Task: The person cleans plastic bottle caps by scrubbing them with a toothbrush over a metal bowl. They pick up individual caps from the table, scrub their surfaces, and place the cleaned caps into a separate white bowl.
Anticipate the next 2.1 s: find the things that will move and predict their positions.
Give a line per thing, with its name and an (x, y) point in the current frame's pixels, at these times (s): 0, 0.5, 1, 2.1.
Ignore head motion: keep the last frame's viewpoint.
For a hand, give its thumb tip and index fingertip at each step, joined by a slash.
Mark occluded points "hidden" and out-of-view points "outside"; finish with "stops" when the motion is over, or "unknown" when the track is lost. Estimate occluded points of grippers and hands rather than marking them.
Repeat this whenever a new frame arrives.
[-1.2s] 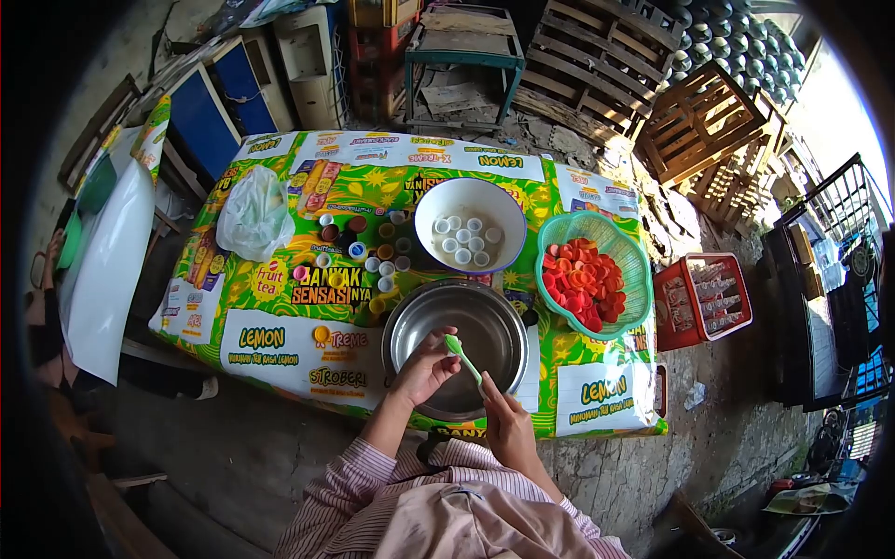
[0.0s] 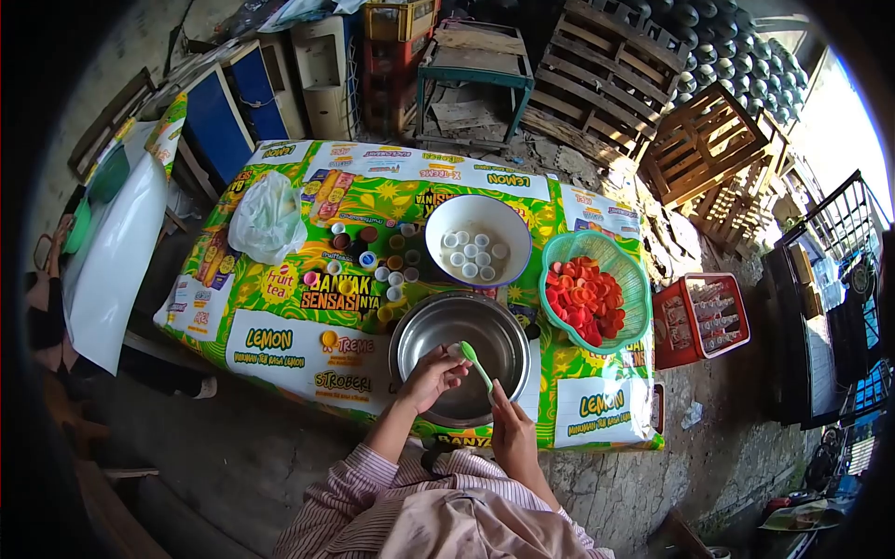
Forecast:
green and white toothbrush: (480, 369) (485, 374) (480, 375) (501, 362)
left hand: (455, 357)/(457, 350) (457, 360)/(460, 366) stops
right hand: (494, 414)/(492, 385) (499, 417)/(500, 388) (501, 417)/(499, 389) (510, 406)/(514, 375)

